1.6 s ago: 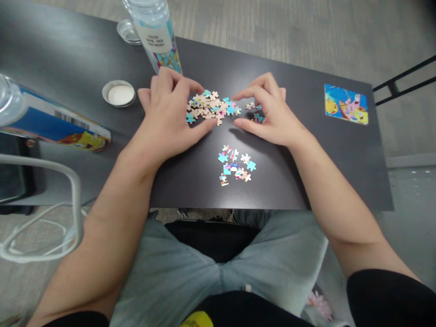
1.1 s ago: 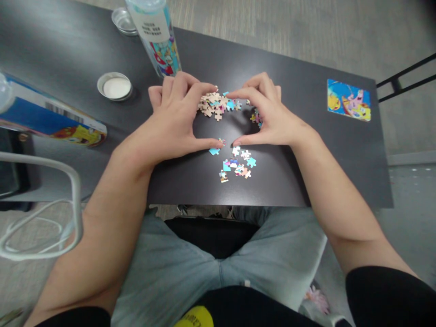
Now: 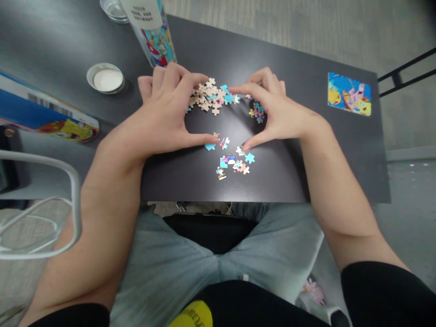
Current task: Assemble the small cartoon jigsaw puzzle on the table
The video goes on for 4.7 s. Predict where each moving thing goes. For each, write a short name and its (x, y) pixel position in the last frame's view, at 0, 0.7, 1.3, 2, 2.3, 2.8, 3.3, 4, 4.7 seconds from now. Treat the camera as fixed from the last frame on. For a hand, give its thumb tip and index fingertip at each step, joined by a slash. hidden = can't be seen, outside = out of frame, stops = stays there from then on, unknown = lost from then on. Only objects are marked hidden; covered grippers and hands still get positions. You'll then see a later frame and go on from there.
turquoise puzzle piece: (210, 146) (210, 152) (212, 158) stops
pale puzzle piece: hidden hidden (237, 100) (242, 112) (229, 139) (229, 139) (229, 139) (231, 147) (231, 146)
turquoise puzzle piece: hidden hidden hidden (227, 102) (227, 102) (227, 104) (225, 123) (225, 136) (224, 144)
multicolored puzzle piece with tan back: hidden hidden hidden hidden hidden hidden hidden (215, 109) (225, 123)
left hand: (224, 139)/(210, 82) (227, 140)/(214, 85) (219, 126)/(208, 81) (225, 143)/(226, 105) (225, 141)/(224, 104) (214, 118)/(216, 104) (213, 117)/(218, 106) (224, 137)/(223, 101) (222, 122)/(224, 120)
right hand: (240, 153)/(223, 91) (237, 154)/(222, 87) (237, 114)/(233, 97) (241, 109)/(238, 101) (228, 137)/(223, 105) (230, 123)/(225, 106) (231, 131)/(225, 122) (244, 106)/(242, 107) (230, 122)/(227, 110)

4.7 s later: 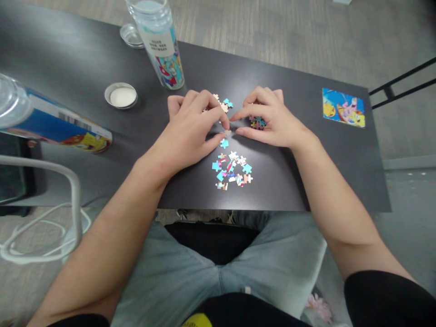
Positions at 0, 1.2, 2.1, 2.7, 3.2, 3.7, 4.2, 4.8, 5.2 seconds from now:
pink puzzle piece with tan back: hidden hidden (224, 110) (228, 125) (229, 131) (231, 133) (228, 137) (227, 148) (227, 148)
multicolored puzzle piece with tan back: (228, 134) (238, 119) hidden hidden hidden hidden hidden hidden hidden
blue patterned puzzle piece: hidden hidden hidden hidden hidden (205, 118) (208, 122) (218, 131) (226, 128)
left hand: (225, 133)/(227, 131) (211, 130)/(212, 113) (221, 137)/(215, 129) (209, 121)/(208, 116) (208, 120)/(211, 119) (209, 119)/(206, 116) (212, 122)/(208, 120) (217, 128)/(218, 125) (200, 108)/(195, 104)
right hand: (232, 133)/(230, 122) (240, 126)/(235, 124) (236, 127)/(231, 113) (232, 132)/(227, 123) (230, 129)/(226, 126) (233, 134)/(232, 134) (226, 139)/(225, 124) (228, 136)/(224, 123) (232, 134)/(225, 130)

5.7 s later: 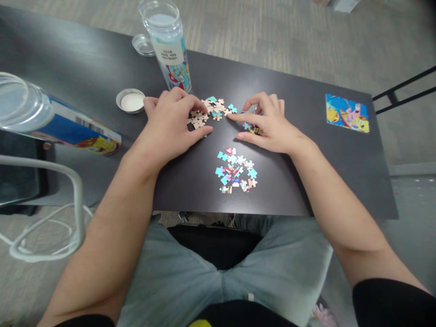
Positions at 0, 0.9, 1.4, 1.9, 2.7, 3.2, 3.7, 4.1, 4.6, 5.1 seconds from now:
turquoise puzzle piece: hidden hidden (203, 133) (203, 134) (217, 155) (217, 155) hidden hidden hidden hidden
red puzzle piece: hidden hidden hidden hidden (200, 125) (210, 137) (219, 148) (222, 155) stops
left hand: (210, 128)/(205, 115) (214, 125)/(210, 115) (223, 132)/(219, 114) (207, 126)/(200, 115) (205, 129)/(195, 122) (213, 130)/(204, 132) (219, 144)/(210, 128) (212, 130)/(213, 111) (213, 132)/(218, 113) (213, 132)/(218, 109)
right hand: (233, 138)/(226, 120) (224, 136)/(227, 132) (227, 139)/(227, 130) (232, 139)/(225, 124) (229, 152)/(220, 143) (243, 125)/(240, 121) (233, 137)/(226, 122) (224, 148)/(216, 120) (226, 144)/(218, 121) (230, 138)/(220, 121)

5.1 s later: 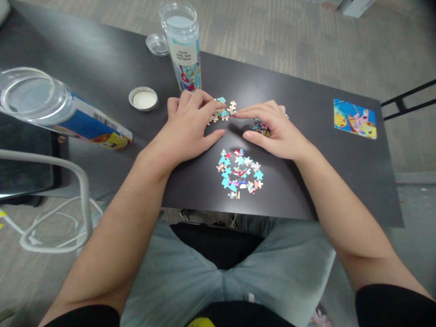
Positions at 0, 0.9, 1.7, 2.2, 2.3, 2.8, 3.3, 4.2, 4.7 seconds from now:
pink and white puzzle piece: (231, 114) (231, 144) stops
turquoise puzzle piece: hidden hidden hidden hidden hidden (236, 115) hidden hidden (233, 131)
left hand: (221, 132)/(227, 110) (220, 124)/(224, 122) (220, 125)/(229, 123) (220, 120)/(226, 117) (220, 119)/(223, 116) (220, 124)/(227, 121) (219, 128)/(226, 115) (219, 117)/(220, 118) (216, 121)/(216, 118)
right hand: (239, 138)/(228, 121) (235, 145)/(226, 121) (235, 144)/(226, 114) (240, 143)/(228, 122) (242, 143)/(229, 124) (244, 144)/(234, 108) (233, 151)/(221, 128) (250, 128)/(241, 121) (240, 141)/(231, 130)

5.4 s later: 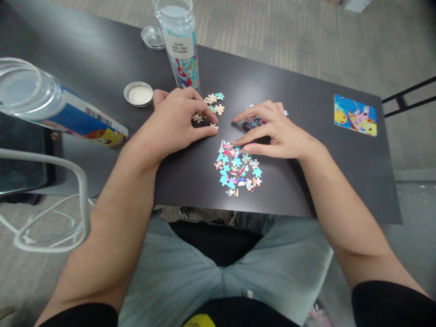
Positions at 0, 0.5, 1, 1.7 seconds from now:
left hand: (219, 131)/(216, 128) (219, 133)/(219, 123) (215, 104)/(209, 101) (213, 119)/(212, 113)
right hand: (239, 151)/(231, 148) (238, 143)/(228, 129) (227, 153)/(214, 134) (250, 124)/(240, 116)

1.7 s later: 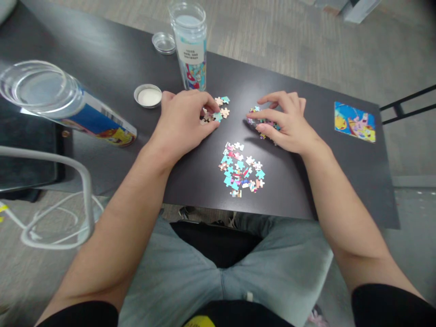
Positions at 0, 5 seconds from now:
light blue puzzle piece: (217, 116) (233, 123)
right hand: (255, 127)/(244, 119) (235, 120)/(234, 119)

